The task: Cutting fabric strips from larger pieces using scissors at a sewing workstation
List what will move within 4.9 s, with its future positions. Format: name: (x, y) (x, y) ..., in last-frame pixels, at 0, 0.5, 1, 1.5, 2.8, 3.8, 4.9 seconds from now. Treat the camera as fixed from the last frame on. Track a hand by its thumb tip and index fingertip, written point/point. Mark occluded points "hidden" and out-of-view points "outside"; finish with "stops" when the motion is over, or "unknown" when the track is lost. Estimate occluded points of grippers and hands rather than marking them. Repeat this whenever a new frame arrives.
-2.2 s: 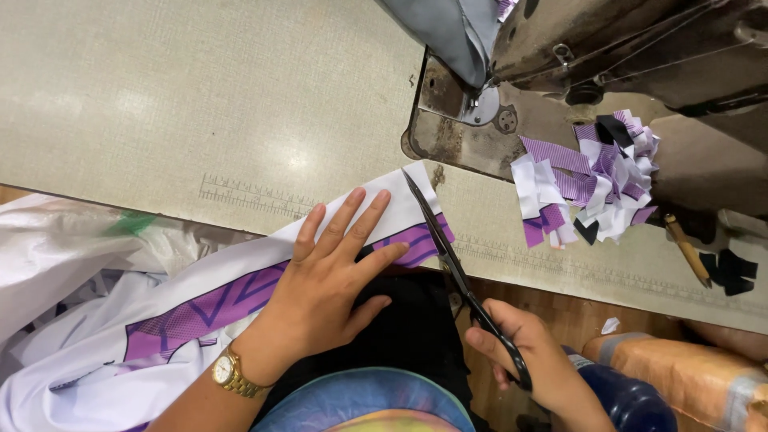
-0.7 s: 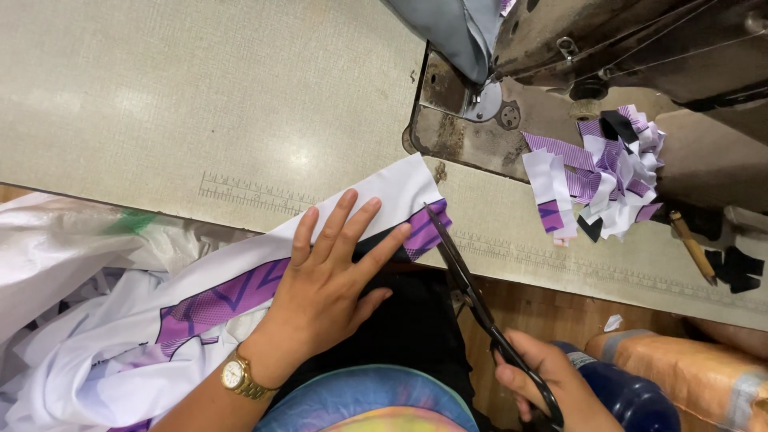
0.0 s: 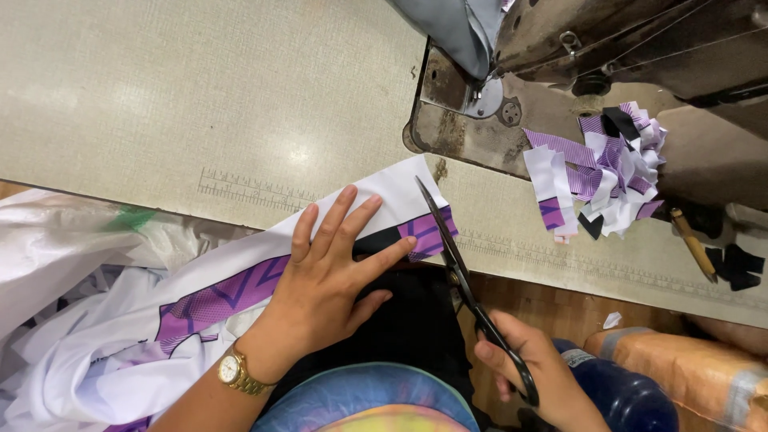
black tailor scissors: (466, 286) (461, 268) (539, 266) (486, 317) (463, 289) (534, 289) (460, 289)
long white, purple and black fabric piece: (271, 269) (266, 267) (271, 264) (274, 263) (273, 265) (278, 247) (274, 253)
white and purple fabric strip: hidden (438, 200) (547, 194) (533, 207) (533, 207) hidden hidden
left hand: (383, 291)/(410, 243) (380, 293)/(409, 245) (386, 280)/(395, 215) (387, 294)/(402, 234) (379, 309)/(404, 251) (394, 271)/(393, 202) (382, 304)/(394, 252)
right hand: (474, 343)/(486, 353) (469, 320)/(483, 334) (535, 311)/(546, 335) (511, 385)/(496, 383) (473, 347)/(485, 358) (536, 339)/(545, 354) (475, 349)/(481, 362)

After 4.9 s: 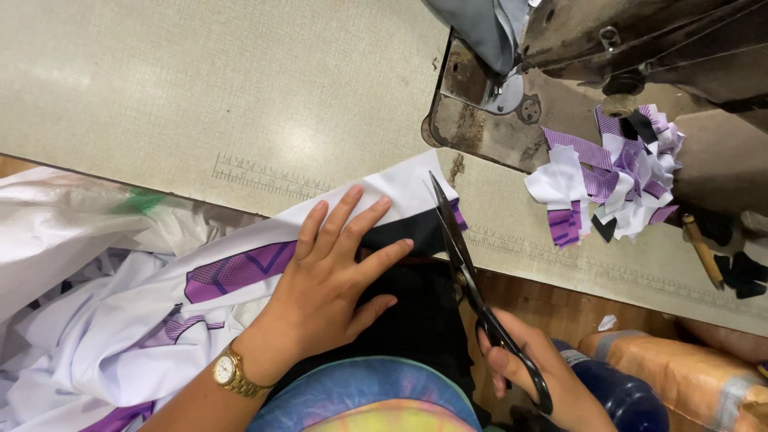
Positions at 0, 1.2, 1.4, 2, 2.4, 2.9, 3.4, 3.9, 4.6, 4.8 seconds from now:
black tailor scissors: (470, 286) (555, 266) (551, 271) (482, 307) (512, 325) (477, 296) (483, 311) (474, 295) (466, 267) (466, 261)
long white, purple and black fabric piece: (286, 242) (304, 241) (305, 237) (300, 240) stops
left hand: (392, 297)/(408, 246) (404, 290)/(410, 215) (409, 278)/(416, 207) (397, 288)/(408, 227) (394, 290)/(410, 224) (389, 293)/(411, 231) (388, 294)/(413, 234) (383, 299)/(411, 240) stops
right hand: (485, 346)/(489, 359) (551, 309)/(559, 331) (550, 319)/(554, 336) (499, 371)/(491, 370) (542, 384)/(507, 379) (487, 357)/(489, 363) (506, 373)/(490, 377) (493, 359)/(494, 370) (481, 328)/(493, 342) (477, 318)/(495, 330)

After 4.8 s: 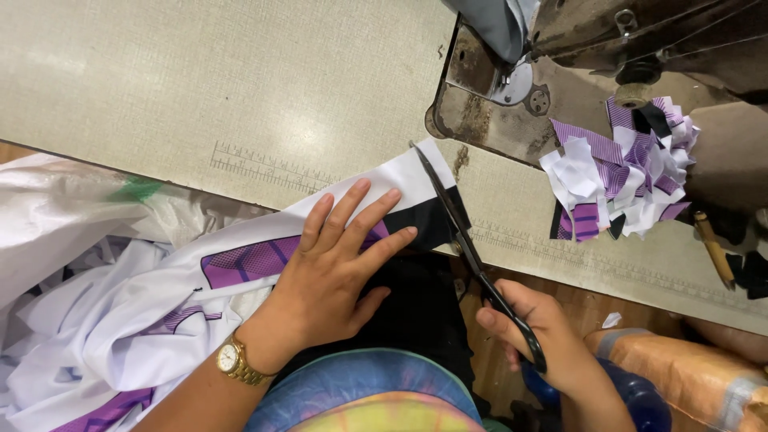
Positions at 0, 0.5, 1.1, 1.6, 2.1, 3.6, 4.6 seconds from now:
black tailor scissors: (469, 254) (576, 272) (506, 277) (503, 270) (504, 274) (473, 278) (521, 262)
long white, purple and black fabric piece: (296, 233) (330, 222) (361, 214) (332, 218) (344, 176) (379, 193) (367, 194)
white and black fabric strip: (446, 182) (560, 199) stops
left hand: (382, 292)/(412, 233) (415, 275)/(432, 213) (257, 228)/(243, 216) (224, 239)/(218, 239) (410, 265)/(421, 198) (398, 274)/(413, 227) (393, 275)/(415, 229)
right hand: (480, 313)/(497, 325) (583, 316)/(567, 335) (516, 333)/(529, 351) (506, 327)/(521, 344) (506, 339)/(513, 345) (476, 343)/(491, 355) (516, 307)/(518, 302)

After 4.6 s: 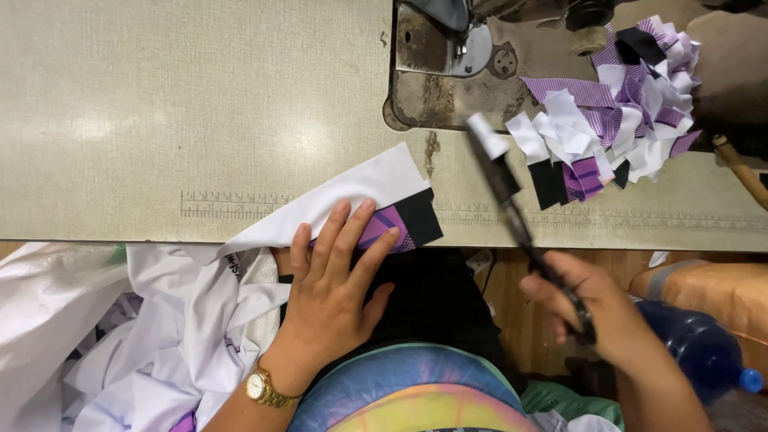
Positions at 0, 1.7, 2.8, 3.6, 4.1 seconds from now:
black tailor scissors: (523, 235) (491, 261) (490, 301) (492, 277) (483, 267)
long white, purple and black fabric piece: (342, 206) (304, 246) (356, 184) (358, 196) (367, 205)
white and black fabric strip: (497, 156) (533, 136) stops
left hand: (387, 281)/(395, 232) (433, 409)/(416, 319) (399, 259)/(397, 211) (394, 272)/(403, 228) (395, 281)/(412, 238)
right hand: (526, 284)/(528, 277) (512, 321)/(529, 337) (532, 377)/(504, 356) (515, 353)/(527, 358) (497, 336)/(514, 343)

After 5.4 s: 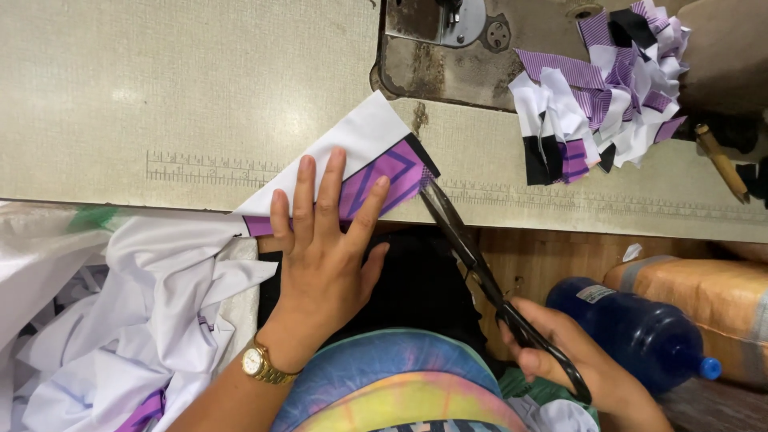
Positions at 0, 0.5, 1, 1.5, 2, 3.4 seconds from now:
black tailor scissors: (488, 281) (478, 267) (458, 241) (451, 228) (536, 206) (473, 263)
white, purple and black fabric strip: hidden hidden hidden (418, 155) (518, 134) (497, 122)
left hand: (380, 248)/(385, 180) (377, 250)/(387, 189) (373, 254)/(391, 197) (369, 250)/(392, 199) (376, 239)/(395, 176) (368, 236)/(369, 175)
right hand: (521, 351)/(508, 347) (494, 329)/(511, 335) (474, 308)/(488, 312) (467, 288)/(476, 293) (534, 260)/(558, 278) (491, 321)/(503, 324)

